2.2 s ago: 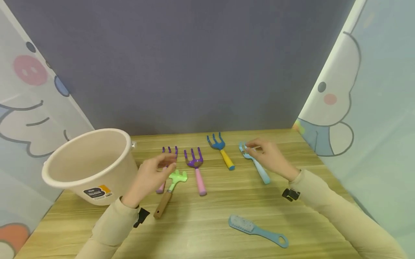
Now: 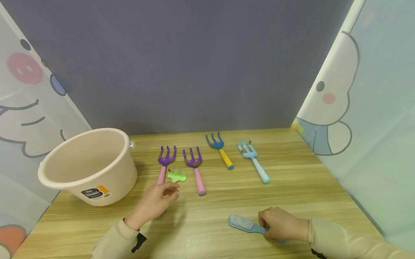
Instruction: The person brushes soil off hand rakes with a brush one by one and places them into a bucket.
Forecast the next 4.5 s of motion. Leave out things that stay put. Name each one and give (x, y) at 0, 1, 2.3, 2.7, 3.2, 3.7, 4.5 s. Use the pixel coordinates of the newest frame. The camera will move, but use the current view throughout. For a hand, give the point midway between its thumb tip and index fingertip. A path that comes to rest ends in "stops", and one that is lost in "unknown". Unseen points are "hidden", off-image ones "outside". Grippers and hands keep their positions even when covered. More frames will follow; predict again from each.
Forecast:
light blue scrub brush: (256, 228) (256, 223) (253, 214) (252, 214) (249, 198) (246, 190) (245, 188)
left hand: (178, 193) (176, 196) (174, 199) (173, 199) (165, 190) (153, 179) (161, 180)
right hand: (266, 240) (264, 235) (256, 230) (256, 229) (251, 206) (248, 197) (247, 196)

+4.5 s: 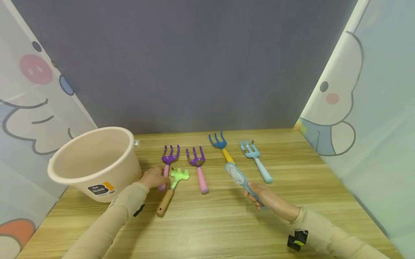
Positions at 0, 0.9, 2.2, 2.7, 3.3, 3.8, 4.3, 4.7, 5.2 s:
light blue scrub brush: (247, 187) (247, 186) (246, 182) (246, 174) (235, 168) (227, 163) (223, 157) (219, 159) (217, 162)
purple hand rake with pink handle: (167, 166) (165, 164) (168, 154) (187, 167) (192, 171) (194, 172) (195, 172) stops
left hand: (165, 178) (161, 177) (163, 167) (180, 179) (183, 183) (186, 186) (188, 186) stops
right hand: (249, 194) (249, 192) (245, 187) (246, 180) (237, 175) (227, 168) (223, 164) (220, 166) (218, 171)

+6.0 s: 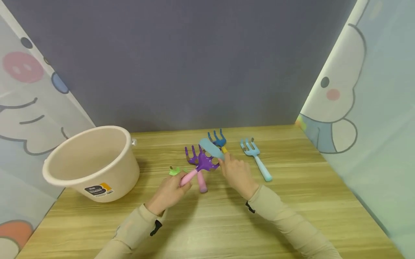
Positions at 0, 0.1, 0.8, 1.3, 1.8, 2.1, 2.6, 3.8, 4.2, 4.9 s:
light blue scrub brush: (222, 156) (220, 158) (212, 166) (221, 156) (215, 164) (213, 167) (207, 172) (218, 162) (222, 160) (217, 163)
purple hand rake with pink handle: (196, 171) (195, 171) (193, 170) (194, 171) (194, 173) (195, 173) (191, 172) (189, 172) (183, 169) (188, 169)
right hand: (222, 164) (221, 165) (214, 172) (221, 164) (216, 173) (215, 177) (208, 181) (217, 168) (221, 166) (217, 171)

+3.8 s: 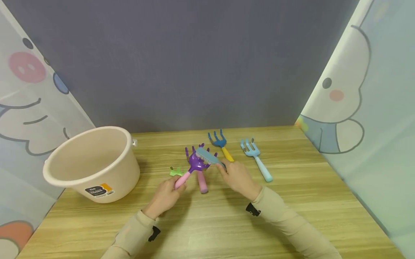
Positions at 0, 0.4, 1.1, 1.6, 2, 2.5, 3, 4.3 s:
right hand: (218, 168) (222, 166) (218, 172) (213, 175) (218, 170) stops

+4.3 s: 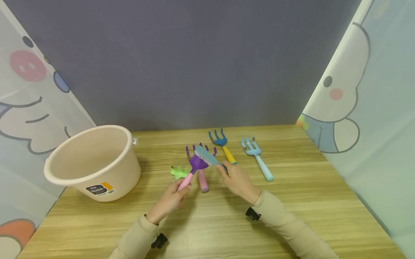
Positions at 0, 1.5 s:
light blue scrub brush: (219, 164) (237, 161)
purple hand rake with pink handle: (191, 174) (127, 170)
left hand: (188, 189) (121, 187)
right hand: (217, 171) (236, 166)

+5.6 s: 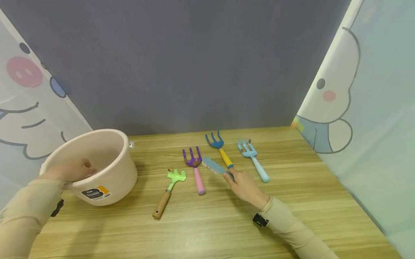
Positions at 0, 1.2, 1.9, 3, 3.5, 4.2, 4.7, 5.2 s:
light blue scrub brush: (225, 172) (223, 173) (221, 175) (222, 176) (222, 177) stops
left hand: (85, 175) (113, 165) (152, 189) (162, 202) (163, 206) (162, 203) stops

